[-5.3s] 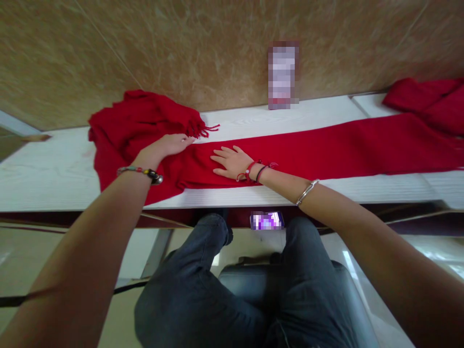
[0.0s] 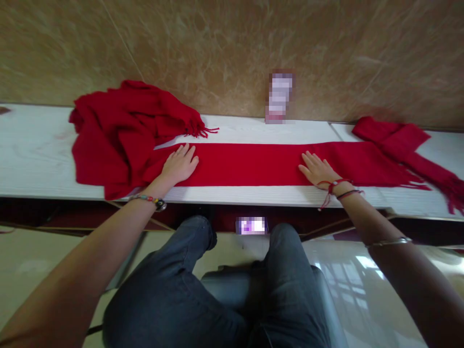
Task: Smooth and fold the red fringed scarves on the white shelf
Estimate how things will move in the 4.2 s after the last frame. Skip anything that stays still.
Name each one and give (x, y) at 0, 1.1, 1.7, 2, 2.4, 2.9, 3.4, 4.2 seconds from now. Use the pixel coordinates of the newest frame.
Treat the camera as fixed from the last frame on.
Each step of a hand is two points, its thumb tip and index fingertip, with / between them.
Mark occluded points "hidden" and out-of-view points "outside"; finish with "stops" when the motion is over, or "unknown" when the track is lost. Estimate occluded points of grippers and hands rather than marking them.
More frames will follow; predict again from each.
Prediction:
left hand: (196, 158)/(193, 148) (195, 158)/(192, 148) (196, 157)/(192, 148) (196, 158)/(198, 149) (241, 164)/(239, 153) unknown
right hand: (298, 168)/(297, 158) (299, 161)/(299, 151) (292, 159)/(293, 144) (272, 166)/(271, 154) (273, 166)/(270, 154) (267, 177)/(258, 168) (269, 172)/(265, 159) (281, 161)/(273, 154)

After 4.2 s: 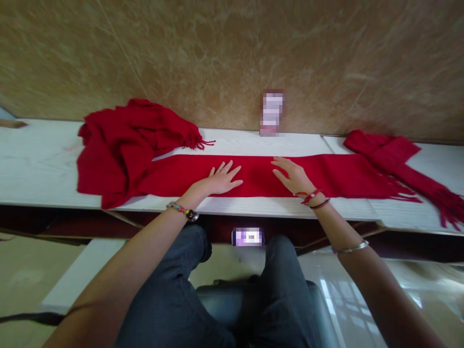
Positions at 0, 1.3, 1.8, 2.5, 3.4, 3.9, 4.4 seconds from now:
red fringed scarf: (248, 176) (246, 178) (249, 178) (270, 166) (249, 179) (242, 175) (224, 176)
left hand: (241, 180)/(239, 166) (265, 158)/(267, 157) (270, 157)/(272, 157) (325, 113)/(331, 112) (352, 151)/(356, 148) (296, 179)/(294, 166) (234, 176)/(239, 166)
right hand: (272, 172)/(265, 165) (277, 192)/(276, 197) (281, 192)/(279, 197) (373, 154)/(358, 151) (394, 191)/(378, 179) (330, 162)/(329, 153) (287, 161)/(287, 154)

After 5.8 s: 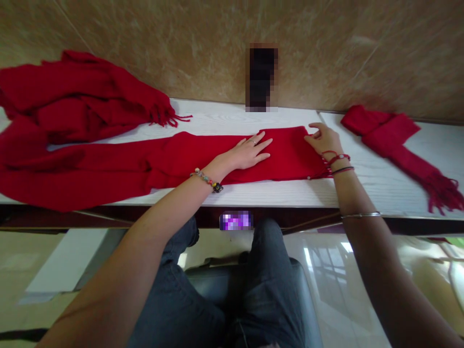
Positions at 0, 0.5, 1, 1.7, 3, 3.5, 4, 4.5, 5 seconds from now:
left hand: (268, 155)/(272, 140) (270, 156)/(274, 142) (273, 158)/(278, 145) (274, 157)/(276, 146) (275, 161)/(280, 151) stops
right hand: (306, 138)/(305, 127) (305, 138)/(302, 131) (309, 134)/(303, 128) (301, 143)/(295, 133) (297, 141)/(289, 131) (301, 140)/(295, 125) (308, 138)/(302, 126) (304, 152)/(298, 137) (310, 159)/(303, 146)

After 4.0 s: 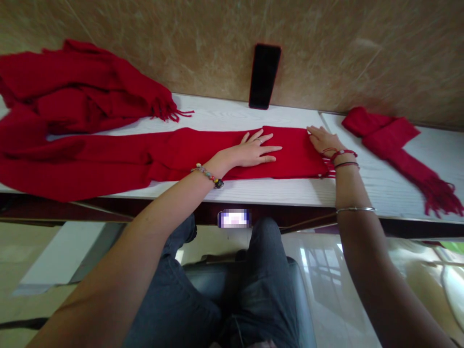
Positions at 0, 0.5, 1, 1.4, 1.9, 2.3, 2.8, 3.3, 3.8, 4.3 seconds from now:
right hand: (309, 138)/(303, 126) (304, 151)/(299, 137) (310, 159)/(303, 145) (305, 153)/(299, 135) (303, 145)/(299, 128) (282, 150)/(277, 139) (272, 148)/(268, 135) (295, 148)/(292, 136) (289, 141)/(288, 127) (290, 132)/(284, 132)

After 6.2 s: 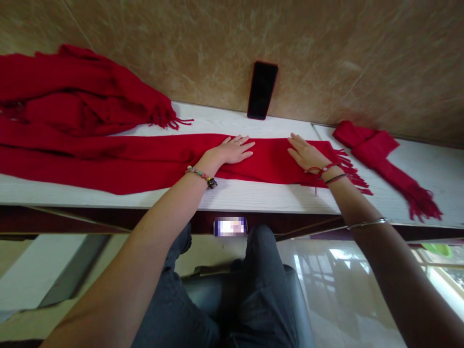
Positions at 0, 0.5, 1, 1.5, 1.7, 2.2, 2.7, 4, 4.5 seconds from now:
red fringed scarf: (194, 157) (196, 156) (206, 158) (214, 161) stops
right hand: (287, 151)/(284, 139) (260, 152)/(260, 142) (264, 154)/(262, 144) (240, 168)/(233, 157) (241, 168)/(234, 157) (242, 167)/(235, 157) (250, 161)/(242, 153) (265, 151)/(260, 150) (278, 184)/(267, 178)

